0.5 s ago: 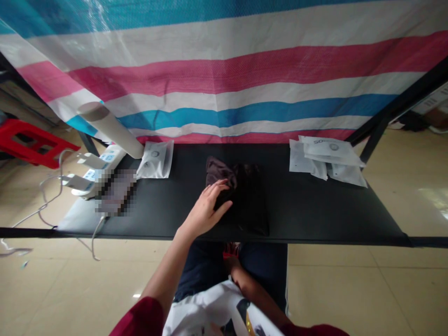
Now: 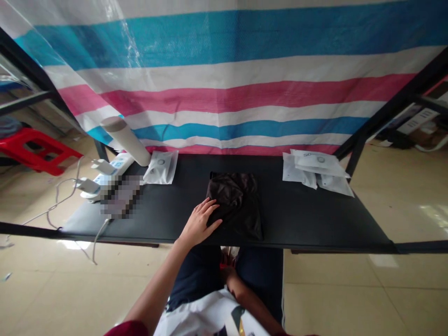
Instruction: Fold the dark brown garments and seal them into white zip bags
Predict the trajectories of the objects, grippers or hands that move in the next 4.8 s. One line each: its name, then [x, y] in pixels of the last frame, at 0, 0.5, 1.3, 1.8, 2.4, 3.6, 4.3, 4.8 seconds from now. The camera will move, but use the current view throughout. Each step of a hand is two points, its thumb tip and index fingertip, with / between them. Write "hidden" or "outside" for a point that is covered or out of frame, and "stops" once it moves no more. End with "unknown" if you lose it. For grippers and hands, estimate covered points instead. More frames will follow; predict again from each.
dark brown garment: [234, 204] [234, 204] [228, 214] [229, 202] [229, 201] [230, 202] [234, 207] [229, 212]
left hand: [220, 221]/[221, 207] [218, 235]/[217, 212] [199, 247]/[212, 232] [203, 215]/[201, 222] [205, 200]/[201, 197] [209, 206]/[209, 198] [202, 210]/[207, 210] [204, 209]/[207, 206]

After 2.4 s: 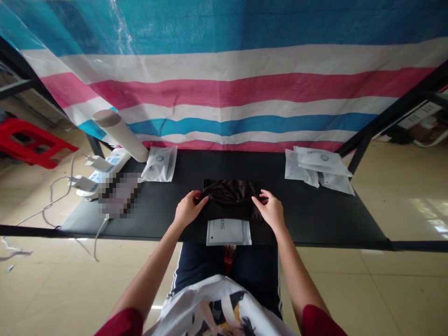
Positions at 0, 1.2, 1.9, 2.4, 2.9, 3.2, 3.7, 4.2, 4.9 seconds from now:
dark brown garment: [230, 199] [231, 200] [235, 205] [231, 210] [233, 211] [232, 215] [232, 212] [234, 197] [233, 210]
left hand: [207, 199]/[202, 195] [211, 205]/[210, 197] [204, 209]/[209, 209] [205, 209]/[209, 205] [204, 227]/[210, 217] [200, 225]/[205, 223] [207, 211]/[200, 204] [206, 206]/[197, 200] [232, 255]/[234, 231]
right hand: [254, 198]/[259, 191] [253, 202]/[254, 191] [254, 203]/[258, 190] [257, 209]/[255, 206] [264, 214]/[257, 216] [266, 219]/[259, 224] [258, 214]/[260, 205] [265, 195]/[267, 190] [228, 185]/[228, 179]

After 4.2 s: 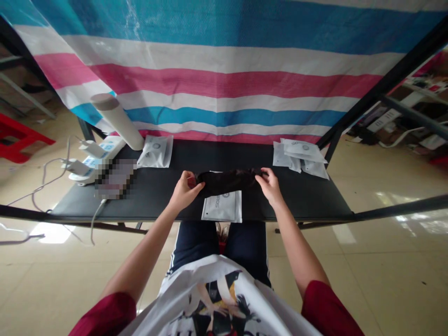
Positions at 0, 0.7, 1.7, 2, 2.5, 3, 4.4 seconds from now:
dark brown garment: [228, 181] [226, 195] [225, 187] [225, 181] [224, 179] [222, 175] [231, 195]
white zip bag: [223, 203] [223, 203] [223, 203] [223, 203] [223, 203] [211, 192] [209, 185]
left hand: [204, 185]/[195, 180] [227, 227]/[228, 208] [221, 191]/[217, 184] [220, 190]/[215, 184] [219, 187]/[214, 179] [233, 208]/[232, 203] [219, 196]/[220, 199]
right hand: [255, 176]/[257, 172] [222, 171]/[222, 166] [225, 170]/[225, 165] [226, 201]/[222, 192] [224, 193]/[221, 185] [224, 169]/[223, 165] [237, 190]/[230, 185]

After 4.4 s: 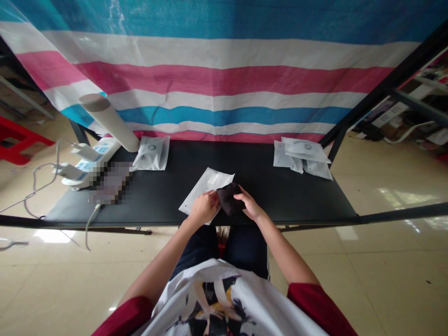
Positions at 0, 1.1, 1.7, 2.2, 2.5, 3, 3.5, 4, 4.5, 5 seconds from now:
white zip bag: [206, 190] [216, 189] [216, 182] [216, 183] [216, 184] [217, 199] [211, 196] [180, 154] [177, 153] [176, 154]
left hand: [218, 200]/[219, 203] [233, 198]/[229, 207] [232, 213]/[233, 200] [227, 205]/[228, 206] [228, 206]/[232, 208] [228, 224]/[235, 225] [219, 223]/[225, 216] [197, 175]/[193, 166] [197, 175]/[187, 164] [194, 177]/[186, 166]
right hand: [236, 194]/[229, 189] [229, 183]/[225, 183] [239, 194]/[239, 190] [230, 199]/[236, 201] [232, 199]/[241, 199] [230, 186]/[237, 182] [234, 177]/[238, 176] [235, 179]/[236, 181] [234, 182]/[234, 183] [260, 170]/[261, 170]

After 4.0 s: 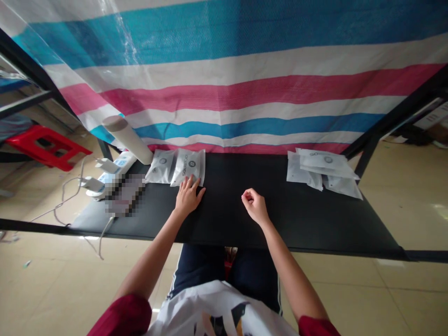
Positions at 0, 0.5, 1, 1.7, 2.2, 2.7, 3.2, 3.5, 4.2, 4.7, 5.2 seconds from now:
white zip bag: [302, 173] [302, 173] [302, 173] [279, 191] [222, 221] [216, 218] [216, 213] [212, 210] [223, 217] [223, 211] [225, 211]
left hand: [204, 189]/[200, 179] [204, 189]/[195, 177] [201, 191]/[194, 180] [200, 195]/[192, 183] [198, 194]/[192, 185] [226, 229]/[227, 224] [238, 246]/[238, 244] [230, 242]/[235, 242] [233, 238]/[229, 213] [232, 230]/[216, 199] [234, 232]/[221, 200]
right hand: [242, 196]/[244, 198] [242, 198]/[242, 200] [271, 186]/[273, 185] [266, 201]/[265, 202] [218, 250]/[222, 260] [227, 275]/[237, 289] [235, 240]/[240, 250] [232, 232]/[236, 240] [241, 196]/[243, 196] [232, 204]/[238, 196] [232, 206]/[235, 205]

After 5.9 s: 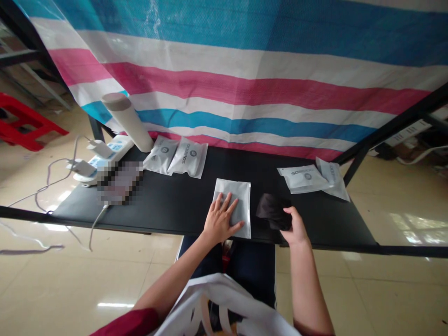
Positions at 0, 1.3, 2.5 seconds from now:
white zip bag: [233, 206] [230, 223] [230, 223]
dark brown garment: [274, 212] [235, 199] [228, 203]
left hand: [243, 223]/[239, 200] [211, 202]/[216, 188] [191, 197]/[191, 199]
right hand: [281, 208]/[277, 206] [254, 210]/[254, 206] [272, 197]/[264, 199]

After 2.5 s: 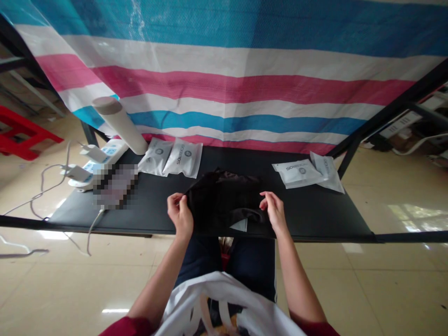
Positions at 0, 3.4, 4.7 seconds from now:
left hand: [186, 197]/[186, 199] [212, 215]/[200, 196] [210, 214]/[200, 196]
right hand: [266, 193]/[259, 196] outside [225, 259]/[218, 256]

